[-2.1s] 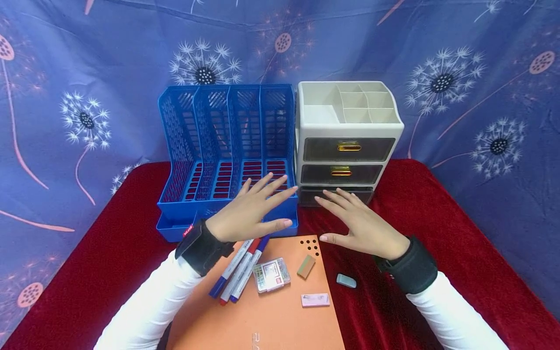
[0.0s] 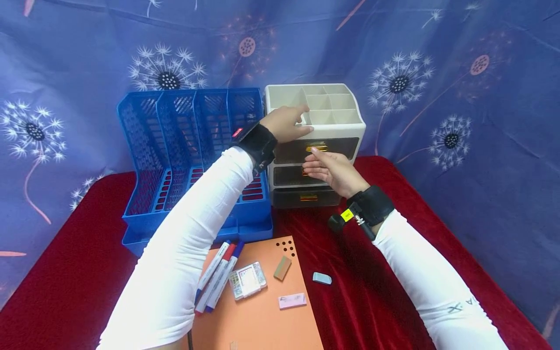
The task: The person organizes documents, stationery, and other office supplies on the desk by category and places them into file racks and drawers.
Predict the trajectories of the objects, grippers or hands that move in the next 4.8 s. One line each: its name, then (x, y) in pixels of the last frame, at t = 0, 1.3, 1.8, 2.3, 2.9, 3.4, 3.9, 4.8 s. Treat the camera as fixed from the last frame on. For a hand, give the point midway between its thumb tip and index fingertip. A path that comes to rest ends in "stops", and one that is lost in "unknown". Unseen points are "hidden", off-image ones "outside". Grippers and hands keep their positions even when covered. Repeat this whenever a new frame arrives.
translucent gray drawer with gold handle: (316, 148) (314, 150) (314, 152) (317, 154) (320, 157) (320, 160) (321, 162) (325, 168)
left hand: (316, 119) (314, 129) stops
right hand: (314, 154) (314, 146) (315, 150) (317, 155) (320, 160) (319, 166) (321, 170) (326, 180)

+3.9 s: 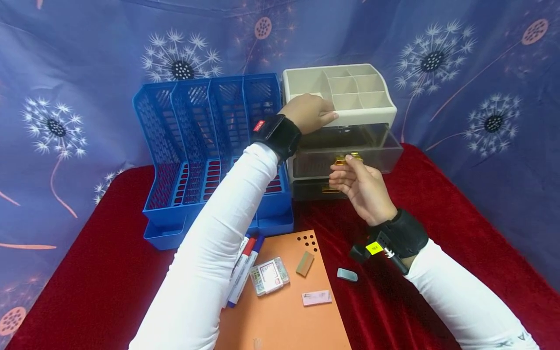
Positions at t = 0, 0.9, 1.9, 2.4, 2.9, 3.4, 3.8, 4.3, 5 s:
translucent gray drawer with gold handle: (346, 153) (351, 159) (354, 164) stops
right hand: (346, 162) (353, 173) (357, 181) (356, 182) (347, 195) (339, 238) (345, 265) (348, 280) (353, 280)

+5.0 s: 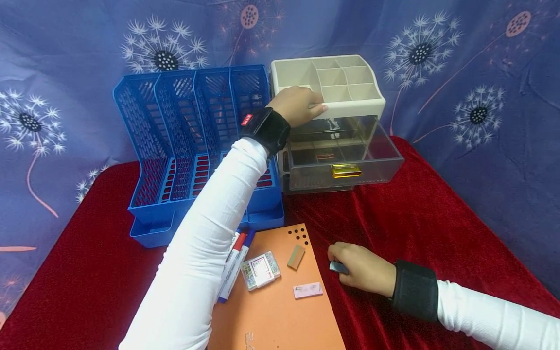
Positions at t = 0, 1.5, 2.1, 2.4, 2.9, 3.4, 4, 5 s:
light blue eraser: (339, 267) (347, 248) (348, 218) (343, 196) (336, 166) (340, 143) (343, 149) (333, 159)
right hand: (343, 273) (350, 253) (349, 221) (346, 199) (340, 168) (345, 146) (348, 150) (342, 158)

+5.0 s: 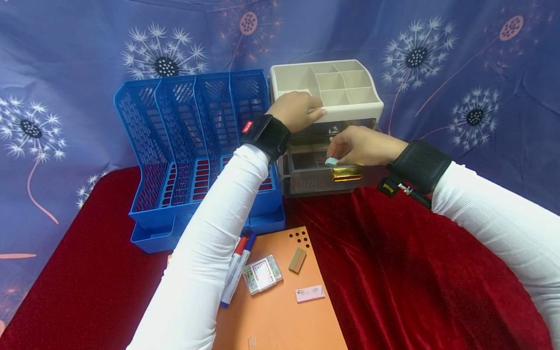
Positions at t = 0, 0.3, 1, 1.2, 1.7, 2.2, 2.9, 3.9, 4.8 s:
right hand: (341, 161) (339, 165) (341, 166) (341, 166) (340, 166) (340, 164) (342, 159) (340, 149) (336, 166)

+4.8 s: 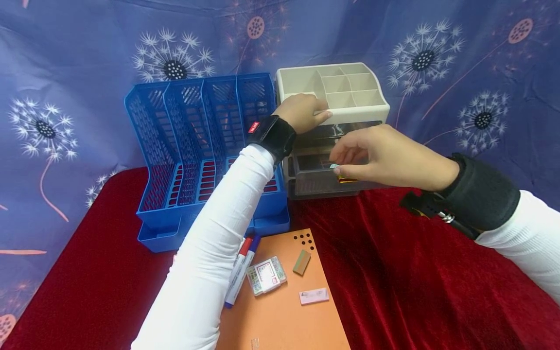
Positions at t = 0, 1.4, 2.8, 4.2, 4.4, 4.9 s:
pink eraser: (314, 296) (314, 296) (315, 299) (316, 297) (315, 295) (320, 273)
right hand: (342, 168) (327, 250) (325, 305) (326, 303) (326, 300) (326, 282)

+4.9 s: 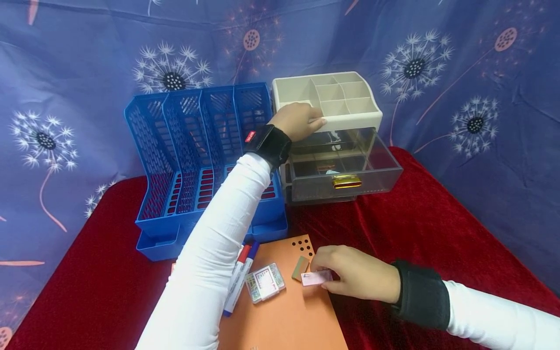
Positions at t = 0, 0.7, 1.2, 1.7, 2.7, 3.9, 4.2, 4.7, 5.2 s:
pink eraser: (317, 277) (321, 248) (323, 231) (330, 207) (351, 167) (345, 156) (343, 159) (339, 166) (337, 168)
right hand: (323, 285) (330, 254) (332, 237) (340, 213) (361, 172) (356, 159) (355, 162) (351, 167) (350, 170)

